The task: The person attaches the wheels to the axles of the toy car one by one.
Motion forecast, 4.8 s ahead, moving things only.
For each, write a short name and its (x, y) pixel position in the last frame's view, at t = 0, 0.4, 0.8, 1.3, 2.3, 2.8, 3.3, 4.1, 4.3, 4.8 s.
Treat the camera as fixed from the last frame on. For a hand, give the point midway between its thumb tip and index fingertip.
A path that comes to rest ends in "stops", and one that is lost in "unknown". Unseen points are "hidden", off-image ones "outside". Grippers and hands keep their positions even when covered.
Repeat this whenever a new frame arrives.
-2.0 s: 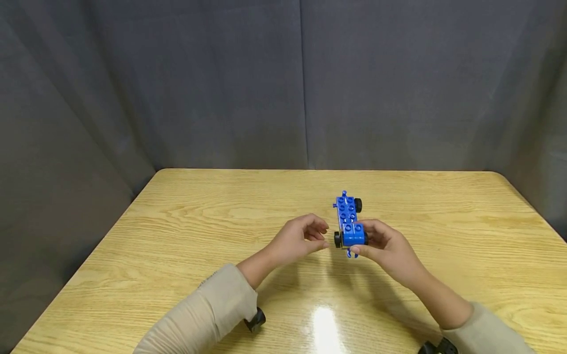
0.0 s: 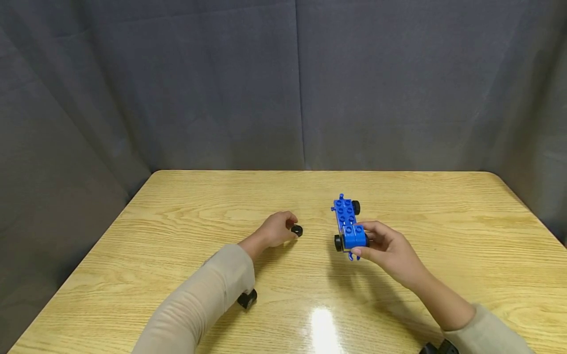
blue toy car chassis: (349, 227) (349, 228) (348, 228) (349, 228) (347, 229) (342, 236) (343, 236) (343, 240) (343, 237) (337, 233)
small black toy wheel: (297, 230) (297, 230) (297, 231) (299, 229) (315, 220) (319, 220) (322, 219) (324, 219) (323, 215) (320, 213)
left hand: (299, 227) (299, 229) (300, 231) (303, 227) (315, 221) unknown
right hand: (349, 235) (349, 236) (349, 236) (349, 235) (348, 236) (343, 249) (344, 249) (346, 255) (345, 250) (342, 226)

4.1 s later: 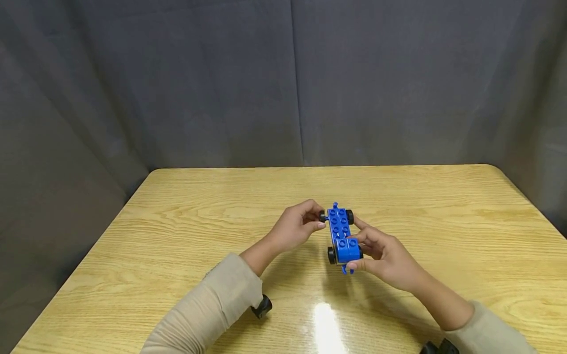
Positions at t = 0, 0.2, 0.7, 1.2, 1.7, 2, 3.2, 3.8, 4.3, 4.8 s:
blue toy car chassis: (342, 237) (342, 234) (336, 230) (342, 230) (343, 232) (344, 234) (347, 241) (349, 242) (346, 242) (341, 248)
small black toy wheel: (322, 216) (322, 212) (319, 210) (321, 211) (325, 210) (327, 211) (327, 221) (329, 223) (324, 226) (317, 235)
right hand: (345, 252) (344, 247) (341, 223) (348, 211) (346, 215) (346, 216) (346, 223) (347, 222) (343, 224) (334, 230)

